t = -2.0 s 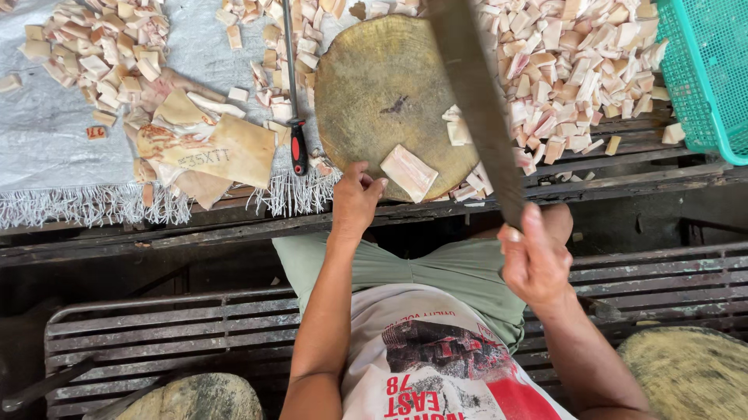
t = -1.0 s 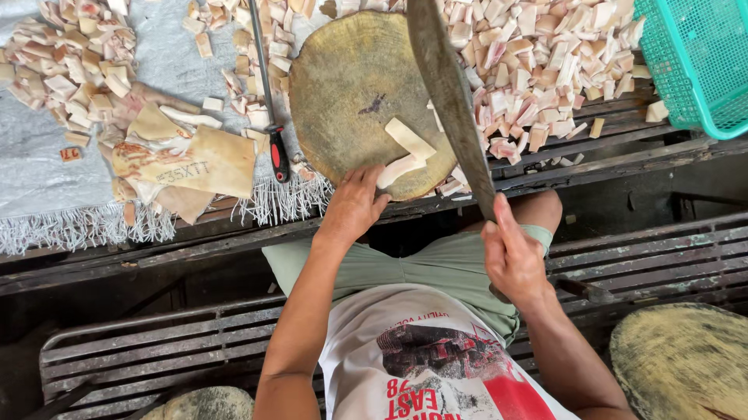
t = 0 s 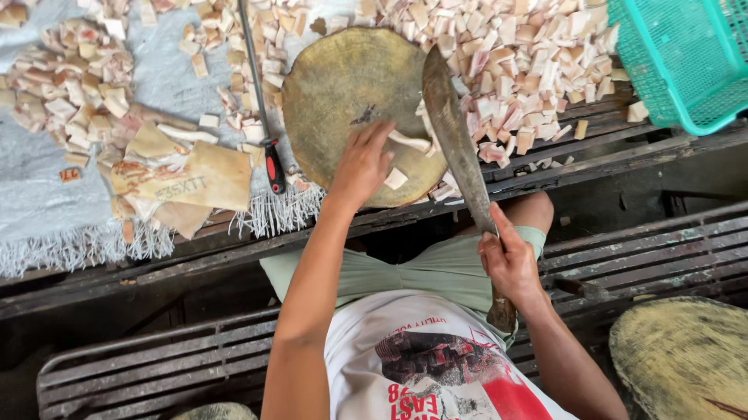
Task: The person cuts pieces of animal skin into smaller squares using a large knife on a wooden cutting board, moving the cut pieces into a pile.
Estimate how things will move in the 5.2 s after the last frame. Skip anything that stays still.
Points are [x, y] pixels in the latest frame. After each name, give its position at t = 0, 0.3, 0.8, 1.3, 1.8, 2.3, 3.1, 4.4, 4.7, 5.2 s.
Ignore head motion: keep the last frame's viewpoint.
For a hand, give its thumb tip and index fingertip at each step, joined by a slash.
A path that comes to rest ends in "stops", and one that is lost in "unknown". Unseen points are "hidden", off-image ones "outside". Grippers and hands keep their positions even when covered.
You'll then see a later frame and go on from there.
large machete knife: [464, 169] [478, 163] [428, 184] [495, 118] [489, 128] [428, 181] [409, 133] [320, 140] [470, 149] [439, 150]
narrow pale skin strip: [408, 140] [408, 149] [370, 134] [394, 177] [388, 180] [382, 186] hidden hidden hidden hidden
large stamped skin sheet: [193, 181] [193, 181] [193, 181] [193, 181] [193, 181] [193, 181] [193, 181] [144, 126] [378, 142] [409, 148]
left hand: [389, 156]/[390, 129] [394, 149]/[395, 132] [366, 159]/[366, 145] [382, 198]/[378, 180] [382, 197]/[375, 188] [364, 196]/[349, 186] [368, 165]/[354, 136] [207, 154]/[188, 135] [391, 174]/[381, 137] [372, 165]/[336, 149]
right hand: [488, 240]/[492, 207] [498, 239]/[505, 206] [473, 258]/[472, 223] [494, 242]/[512, 216] [497, 250]/[510, 223] [481, 269]/[480, 234] [440, 195]/[441, 158] [349, 187]/[345, 154] [472, 211]/[479, 178] [474, 227]/[475, 193]

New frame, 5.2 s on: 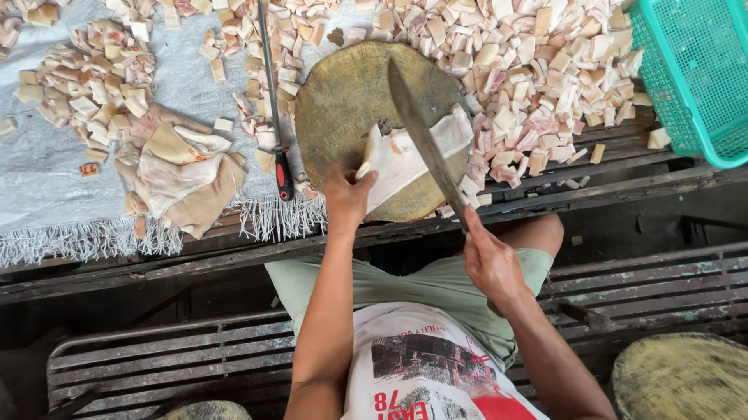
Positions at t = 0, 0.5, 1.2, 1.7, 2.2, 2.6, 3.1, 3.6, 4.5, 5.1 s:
large machete knife: [437, 161] [447, 117] [422, 179] [394, 156] [404, 194] [416, 161] [412, 192] [384, 188] [421, 178] [484, 181]
large stamped skin sheet: [409, 157] [390, 166] [399, 176] [396, 174] [397, 183] [404, 167] [397, 168] [401, 162] [438, 134] [438, 134]
left hand: [372, 172]/[337, 154] [364, 187]/[348, 176] [372, 208]/[356, 189] [374, 205]/[351, 188] [380, 212]/[368, 194] [380, 203]/[364, 188] [363, 209]/[350, 202] [375, 217]/[352, 194] [396, 197]/[386, 182] [382, 206]/[419, 153]
right hand: [469, 239]/[471, 206] [487, 240]/[504, 209] [459, 261]/[460, 226] [459, 253]/[458, 225] [450, 260]/[443, 225] [465, 247]/[463, 214] [461, 263]/[455, 229] [439, 261]/[431, 226] [456, 253]/[458, 218] [490, 238]/[503, 208]

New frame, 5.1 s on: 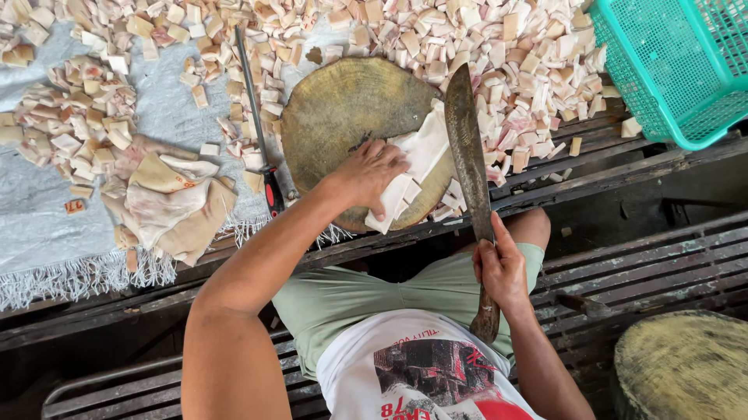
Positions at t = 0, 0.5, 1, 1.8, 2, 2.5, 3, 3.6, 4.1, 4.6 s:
large machete knife: [472, 187] [484, 182] [480, 180] [478, 179] [465, 176] [464, 173] [468, 171] [411, 185] [407, 202] [494, 147]
large stamped skin sheet: [425, 142] [425, 142] [425, 142] [425, 142] [425, 142] [425, 142] [429, 148] [376, 199] [372, 208] [362, 209]
wide white skin strip: [389, 204] [387, 203] [395, 213] [395, 213] [399, 210] [345, 144] [334, 135] stops
left hand: [375, 221]/[406, 166] [368, 221]/[396, 167] [380, 208]/[399, 186] [386, 193]/[366, 128] [401, 230]/[382, 189] [351, 153]/[340, 120] [424, 168]/[404, 155] [360, 201]/[345, 183] [353, 219]/[347, 199] [353, 212]/[335, 191]
right hand: [484, 242]/[494, 212] [490, 238]/[502, 207] [487, 237]/[497, 206] [485, 233]/[496, 202] [475, 233]/[485, 202] [475, 233]/[485, 199] [478, 229]/[488, 196] [458, 259]/[455, 227] [470, 272]/[466, 242] [490, 265]/[503, 238]

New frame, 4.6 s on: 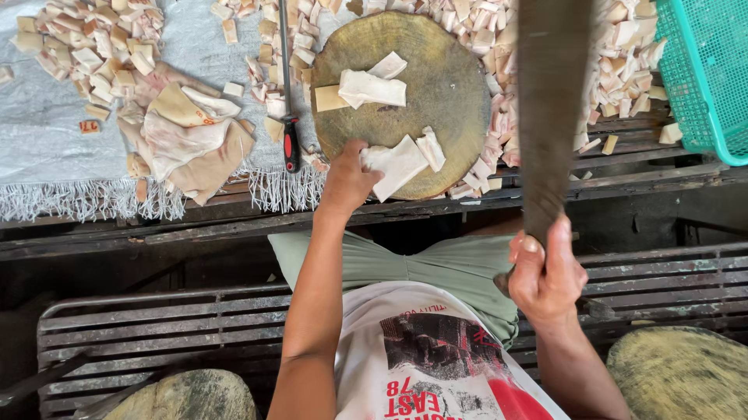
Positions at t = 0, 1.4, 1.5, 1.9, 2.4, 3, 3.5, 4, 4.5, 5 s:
large machete knife: [549, 117] [481, 156] [485, 162] [498, 170] [495, 172] [522, 119] [520, 130] [483, 145] [500, 148] [556, 114]
short red-marked skin strip: hidden [433, 132] [433, 132] [433, 132] [433, 132] [433, 132] [433, 132] [425, 127] [432, 110] [480, 146]
thin skin end piece: [431, 148] [431, 148] [431, 148] [448, 145] [447, 137] [461, 153] [456, 155] [450, 158] hidden hidden
left hand: [381, 172]/[366, 147] [392, 146]/[384, 126] [413, 147]/[397, 122] [453, 165]/[442, 131] [431, 150]/[432, 139] [438, 166]/[443, 156] [438, 166]/[440, 158] [412, 158]/[399, 133] [409, 142]/[410, 124] [435, 174]/[440, 159]
right hand: [519, 240]/[540, 212] [493, 230]/[504, 198] [496, 230]/[507, 198] [503, 232]/[516, 202] [502, 233]/[514, 204] [525, 233]/[546, 205] [523, 234]/[536, 220] [507, 248]/[517, 213] [516, 228]/[526, 198] [540, 232]/[561, 207]

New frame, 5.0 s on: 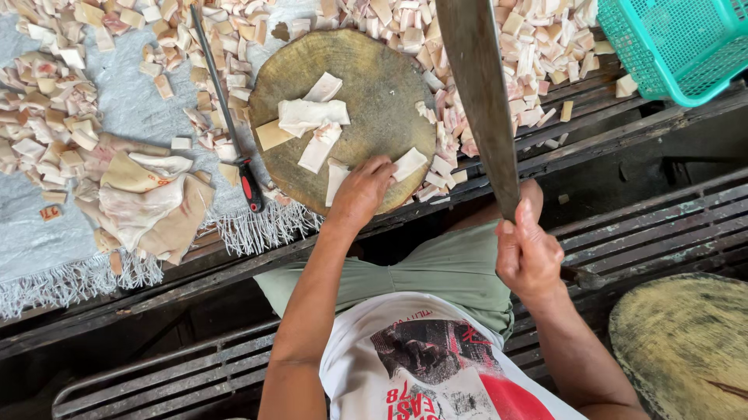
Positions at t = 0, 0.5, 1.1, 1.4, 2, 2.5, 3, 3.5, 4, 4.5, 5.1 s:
large machete knife: [489, 105] [449, 123] [410, 171] [433, 148] [422, 154] [415, 159] [420, 175] [461, 119] [436, 143] [431, 140] [428, 156]
pinkish white skin strip: [319, 147] [319, 147] [319, 147] [319, 147] [319, 147] [319, 147] [323, 141] [405, 171] [400, 176] stops
short white skin strip: [337, 182] [337, 182] [335, 178] [385, 175] [399, 170] [388, 174] hidden hidden hidden hidden hidden
left hand: [392, 184]/[394, 169] [392, 182]/[390, 174] [345, 194]/[330, 175] [390, 190]/[383, 164] [392, 191]/[390, 174] [384, 190]/[384, 173] [327, 165]/[308, 136] [394, 196]/[392, 169] [385, 192]/[388, 178] [390, 184]/[392, 175] [340, 154]/[337, 129]
right hand: [503, 224]/[513, 198] [485, 238]/[490, 206] [467, 251]/[464, 217] [473, 224]/[474, 191] [475, 237]/[471, 203] [464, 240]/[461, 205] [474, 249]/[472, 215] [498, 222]/[505, 191] [484, 238]/[485, 204] [482, 239]/[484, 206] [475, 249]/[477, 213]

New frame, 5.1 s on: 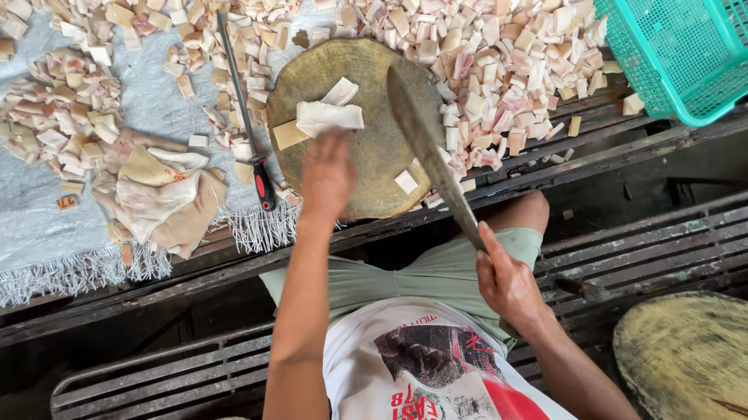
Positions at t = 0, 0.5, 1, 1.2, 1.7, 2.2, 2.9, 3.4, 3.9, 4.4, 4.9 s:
large machete knife: [437, 166] [449, 155] [479, 124] [488, 124] [478, 126] [454, 133] [416, 171] [436, 167] [465, 148] [434, 160] [423, 169]
long white skin strip: [338, 94] [338, 94] [338, 94] [338, 94] [338, 94] [338, 94] [338, 94] [335, 100] [415, 173] [401, 189] [393, 195]
wide white skin strip: [330, 118] [343, 123] [420, 173] [418, 179] [409, 184] [398, 183] [390, 186] hidden hidden hidden hidden
left hand: [351, 160]/[349, 136] [336, 147]/[325, 121] [387, 203]/[402, 187] [379, 204]/[395, 188] [374, 210]/[390, 193] [376, 207]/[388, 192] [372, 201]/[381, 190] [342, 122]/[320, 96] [402, 187]/[403, 167] [381, 212]/[385, 195] [372, 216]/[382, 201]
right hand: [481, 259]/[484, 223] [487, 229]/[489, 197] [511, 228]/[520, 197] [505, 236]/[515, 211] [496, 241]/[506, 216] [482, 247]/[489, 220] [464, 254]/[462, 220] [484, 249]/[480, 215] [498, 231]/[506, 198] [482, 245]/[482, 213] [474, 255]/[472, 224]

